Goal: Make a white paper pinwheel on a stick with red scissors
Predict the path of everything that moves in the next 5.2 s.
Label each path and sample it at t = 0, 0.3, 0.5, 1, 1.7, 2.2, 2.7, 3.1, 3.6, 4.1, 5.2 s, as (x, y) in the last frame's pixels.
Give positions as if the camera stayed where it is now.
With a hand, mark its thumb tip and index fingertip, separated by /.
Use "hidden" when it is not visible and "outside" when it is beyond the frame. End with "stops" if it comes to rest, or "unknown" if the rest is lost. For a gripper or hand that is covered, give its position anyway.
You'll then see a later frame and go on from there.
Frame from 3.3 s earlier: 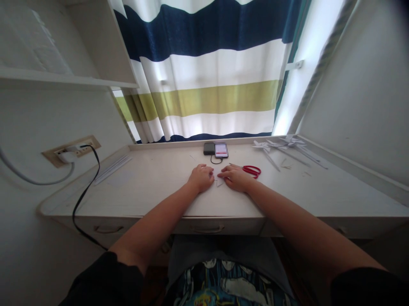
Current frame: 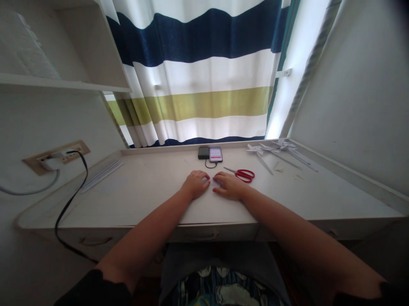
right hand: (214, 190)/(212, 181) (213, 192)/(212, 182) (213, 193)/(211, 182) (213, 194)/(212, 181) (213, 194)/(212, 184) (213, 194)/(212, 183) (218, 185)/(218, 179) stops

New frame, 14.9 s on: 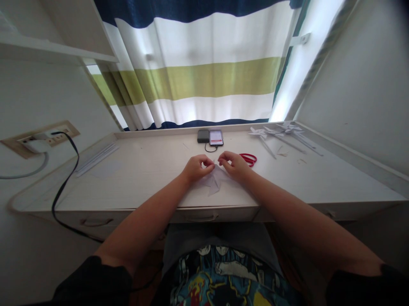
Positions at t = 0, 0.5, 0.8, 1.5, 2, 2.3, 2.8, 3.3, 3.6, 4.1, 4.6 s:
white folded paper pinwheel: (214, 178) (214, 181) (214, 183) (214, 181) (214, 181) (214, 183) (211, 175) (213, 167) stops
red scissors: (247, 158) (247, 158) (247, 158) (247, 158) (247, 158) (247, 158) (238, 156) (246, 157) (245, 156) (249, 156) (245, 153)
left hand: (213, 166)/(212, 168) (213, 168)/(213, 169) (216, 168)/(213, 169) (217, 168)/(214, 169) (217, 168)/(213, 168) (217, 168)/(213, 169) (210, 164)/(210, 165) (210, 158)/(210, 158) (209, 156)/(210, 154) (208, 158)/(211, 154) (211, 157)/(211, 158)
right hand: (222, 162)/(220, 163) (220, 167)/(218, 167) (219, 167)/(218, 168) (220, 167)/(219, 168) (221, 168)/(218, 168) (220, 168)/(218, 169) (238, 161)/(237, 164) (253, 161)/(241, 163) (255, 161)/(241, 164) (260, 159)/(242, 161) (247, 157)/(247, 156)

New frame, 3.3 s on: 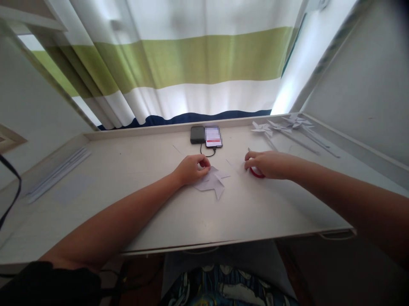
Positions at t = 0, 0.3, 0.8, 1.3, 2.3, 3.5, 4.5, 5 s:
red scissors: (255, 167) (253, 165) (257, 163) (251, 160) (220, 134) (216, 135) (217, 134) (222, 130)
right hand: (262, 169)/(247, 172) (264, 169)/(246, 173) (269, 166)/(247, 168) (255, 165)/(254, 164) (223, 117)/(217, 137) (215, 119)/(212, 136) (215, 117)/(213, 137) (216, 132)/(219, 134)

